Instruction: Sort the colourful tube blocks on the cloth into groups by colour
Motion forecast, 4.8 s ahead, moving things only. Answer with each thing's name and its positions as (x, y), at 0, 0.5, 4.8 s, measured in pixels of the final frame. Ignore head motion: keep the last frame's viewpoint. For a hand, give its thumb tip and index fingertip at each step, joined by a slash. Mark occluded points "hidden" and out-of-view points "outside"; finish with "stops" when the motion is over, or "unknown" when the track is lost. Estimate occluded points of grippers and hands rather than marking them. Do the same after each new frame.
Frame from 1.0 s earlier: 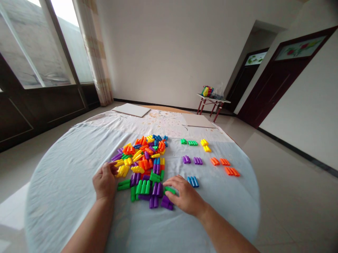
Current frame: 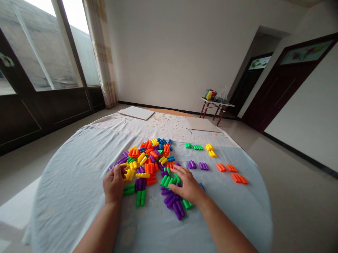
green three-tube block: (168, 182) (159, 194) (198, 152)
right hand: (171, 186)/(170, 170) (158, 202)/(160, 189) (201, 156)/(198, 148)

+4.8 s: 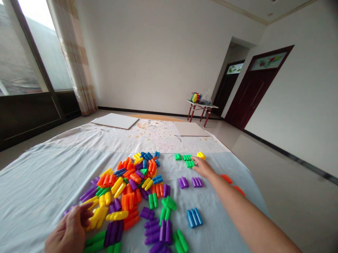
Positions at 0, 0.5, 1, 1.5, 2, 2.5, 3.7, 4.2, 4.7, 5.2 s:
green three-tube block: (190, 164) (190, 165) (192, 161) (189, 156) (190, 156) (190, 156) (189, 155) (191, 163) stops
right hand: (194, 168)/(189, 159) (192, 169)/(190, 163) (192, 164)/(191, 160) (190, 159)/(188, 155) (194, 157)/(191, 152) (191, 159)/(190, 155) (188, 158)/(189, 154) (191, 167)/(191, 160) (179, 169)/(177, 164) (131, 208)/(123, 197)

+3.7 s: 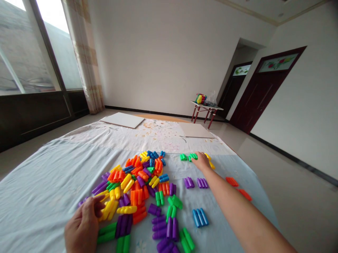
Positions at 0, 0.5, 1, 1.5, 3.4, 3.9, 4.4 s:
green three-tube block: (194, 156) (196, 164) stops
orange three-tube block: (137, 197) (137, 197) (137, 197) (137, 197) (233, 180) (223, 178) (224, 180)
right hand: (193, 159)/(195, 155) (196, 167)/(196, 161) (185, 168)/(183, 164) (140, 203)/(132, 192) (231, 183)/(230, 177) (223, 180)/(222, 176) (222, 179)/(222, 173)

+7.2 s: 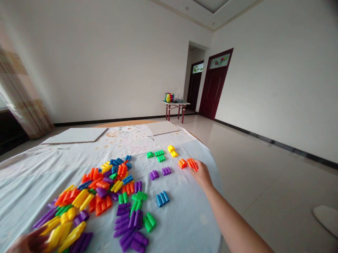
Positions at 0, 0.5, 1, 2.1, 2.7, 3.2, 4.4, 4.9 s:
green two-tube block: (140, 196) (140, 196) (140, 196) (139, 207) (148, 206) (155, 169) (156, 154) (156, 154)
purple two-tube block: (136, 219) (136, 219) (136, 219) (136, 219) (136, 219) (136, 219) (136, 219) (133, 226)
right hand: (192, 168)/(192, 161) (191, 161)/(191, 159) (161, 178)/(158, 177) (148, 208)/(134, 204) (152, 214)/(142, 203) (158, 175)/(153, 165) (139, 191)/(135, 191) outside/(126, 220)

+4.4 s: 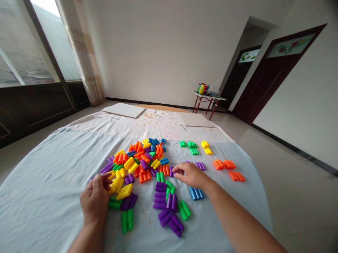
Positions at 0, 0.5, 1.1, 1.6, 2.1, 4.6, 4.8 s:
purple two-tube block: (172, 202) (169, 203) (162, 184) (192, 161) (189, 163) stops
green two-tube block: (184, 209) (184, 209) (184, 209) (184, 209) (184, 209) (198, 145) (195, 144)
purple two-tube block: (176, 225) (172, 224) (156, 209) stops
right hand: (176, 175)/(173, 173) (170, 230)/(163, 195) (164, 194)/(161, 173) (194, 166)/(188, 156) (189, 170)/(183, 160) (201, 148)/(197, 142) (198, 147)/(193, 142)

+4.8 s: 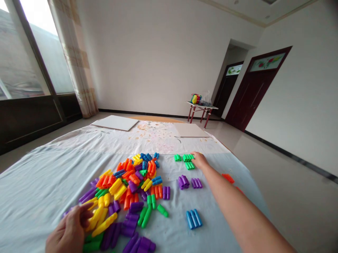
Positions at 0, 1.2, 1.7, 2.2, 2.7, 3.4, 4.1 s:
green two-tube block: (145, 216) (149, 221) (153, 222) (197, 163) (193, 157) (188, 158) (188, 158)
right hand: (194, 160)/(189, 155) (148, 229)/(145, 218) (157, 233)/(148, 219) (199, 168)/(196, 161) (194, 160)/(193, 156) (191, 155)/(191, 152) (193, 159)/(193, 158)

